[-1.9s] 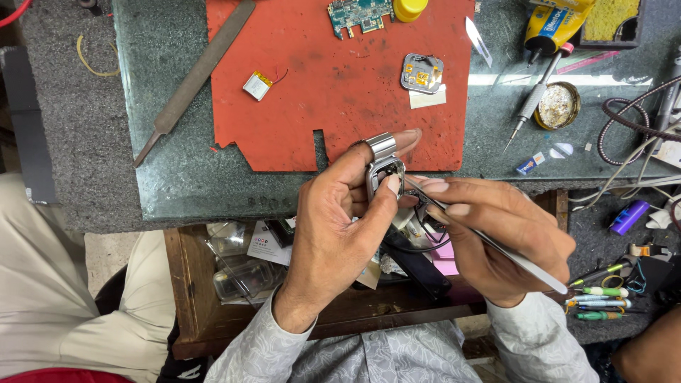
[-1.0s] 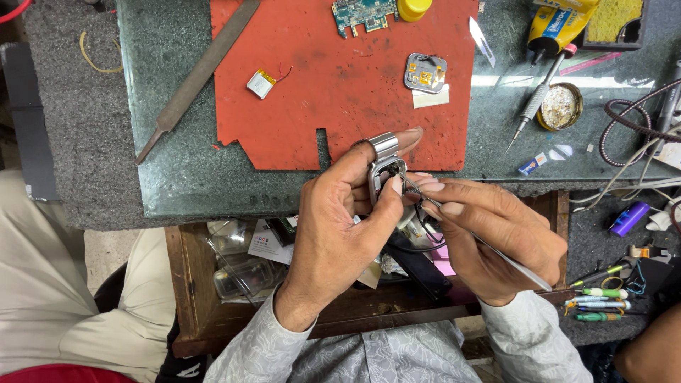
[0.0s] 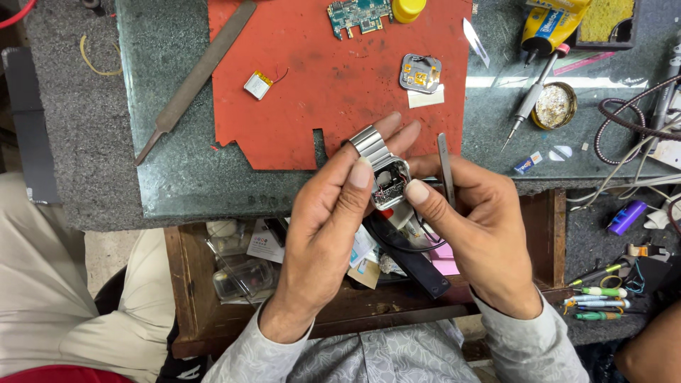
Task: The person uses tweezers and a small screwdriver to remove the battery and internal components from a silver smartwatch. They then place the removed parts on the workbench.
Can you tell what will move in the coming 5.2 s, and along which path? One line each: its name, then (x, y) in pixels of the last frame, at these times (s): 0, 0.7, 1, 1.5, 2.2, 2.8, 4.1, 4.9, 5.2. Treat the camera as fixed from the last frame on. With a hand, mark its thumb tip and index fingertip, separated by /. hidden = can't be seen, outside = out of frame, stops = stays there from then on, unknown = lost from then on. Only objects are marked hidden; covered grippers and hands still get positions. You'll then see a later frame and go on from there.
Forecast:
silver smartwatch with metal band: (389, 182) (394, 186) (390, 196) (389, 203) stops
metal tweezers: (447, 179) (481, 194) (485, 219) (483, 234) (484, 237) stops
left hand: (359, 161)/(392, 117) (385, 192)/(401, 162) (396, 204)/(401, 178) (395, 208)/(406, 183) (399, 214)/(410, 183) (399, 213)/(410, 181) (399, 219)/(406, 180) (396, 216)/(407, 182) (393, 217)/(405, 180)
right hand: (411, 189)/(403, 177) (419, 196)/(425, 179) (418, 209)/(437, 188) (418, 218)/(437, 200) (421, 217)/(440, 201) (420, 218)/(436, 197) stops

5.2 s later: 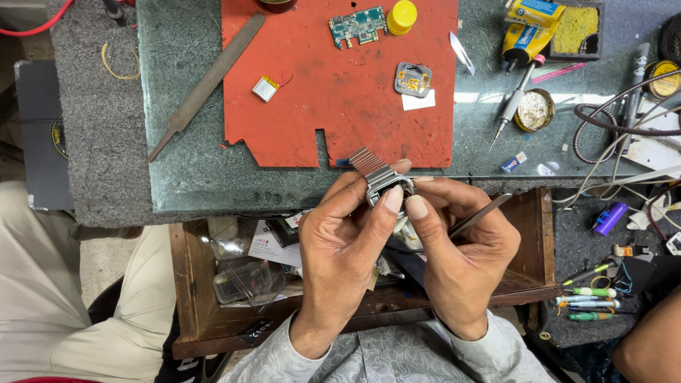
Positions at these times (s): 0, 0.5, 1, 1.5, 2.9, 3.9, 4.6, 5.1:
metal tweezers: (469, 220) (470, 219) (467, 220) (466, 221) (461, 209) (461, 193) (458, 184) (456, 194)
left hand: (392, 199)/(402, 168) (392, 199)/(399, 167) (390, 198)/(398, 167) (392, 199)/(398, 167) (385, 202)/(393, 175) (385, 200)/(391, 174) (389, 203)/(395, 176) (387, 211)/(395, 184)
right hand: (417, 205)/(427, 182) (415, 204)/(426, 180) (412, 204)/(424, 182) (412, 206)/(422, 184) (420, 197)/(409, 190) (411, 192)/(406, 187) (419, 178)/(409, 188) (416, 200)/(406, 196)

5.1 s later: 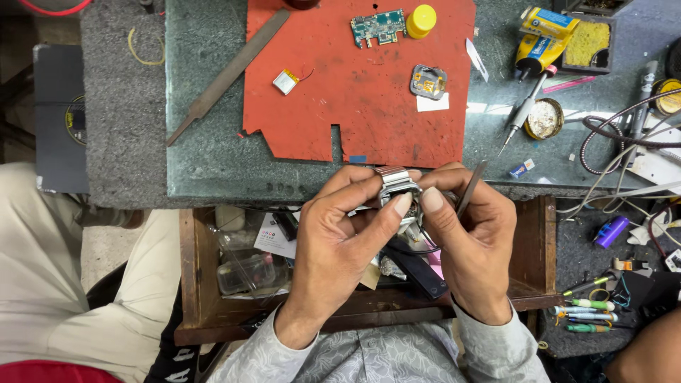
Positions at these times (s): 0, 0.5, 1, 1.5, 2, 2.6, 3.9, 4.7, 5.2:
silver smartwatch with metal band: (400, 196) (385, 212) (362, 226) (364, 229) (381, 205) (379, 154) (358, 109) (365, 112) (362, 115)
metal tweezers: (467, 196) (489, 152) (514, 156) (511, 144) (508, 89) (511, 65) stops
left hand: (404, 206)/(412, 181) (389, 222)/(392, 184) (368, 229)/(378, 201) (370, 229)/(379, 199) (349, 213)/(350, 140) (275, 157)/(236, 127) (375, 251)/(377, 225) (368, 147)/(350, 91) (364, 147)/(345, 95)
right hand: (431, 198)/(420, 194) (490, 171)/(464, 148) (514, 179)/(484, 164) (518, 179)/(523, 133) (526, 125)/(556, 75) (454, 164)/(446, 150) (483, 105)/(484, 96) (479, 108)/(481, 91) (465, 109)/(469, 93)

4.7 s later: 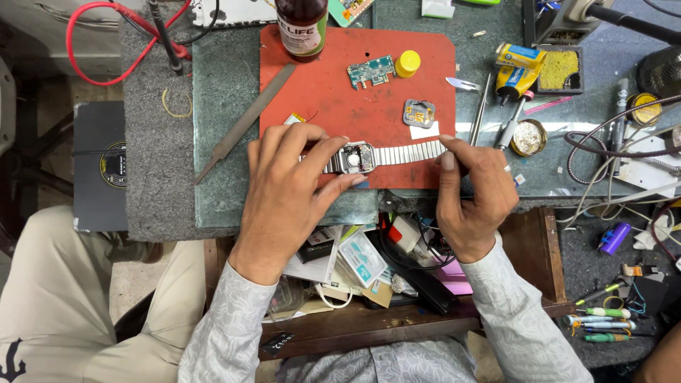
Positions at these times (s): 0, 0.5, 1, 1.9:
right hand: (448, 151)/(447, 138) (438, 151)/(438, 140) (364, 186)/(352, 155) (363, 178)/(347, 149)

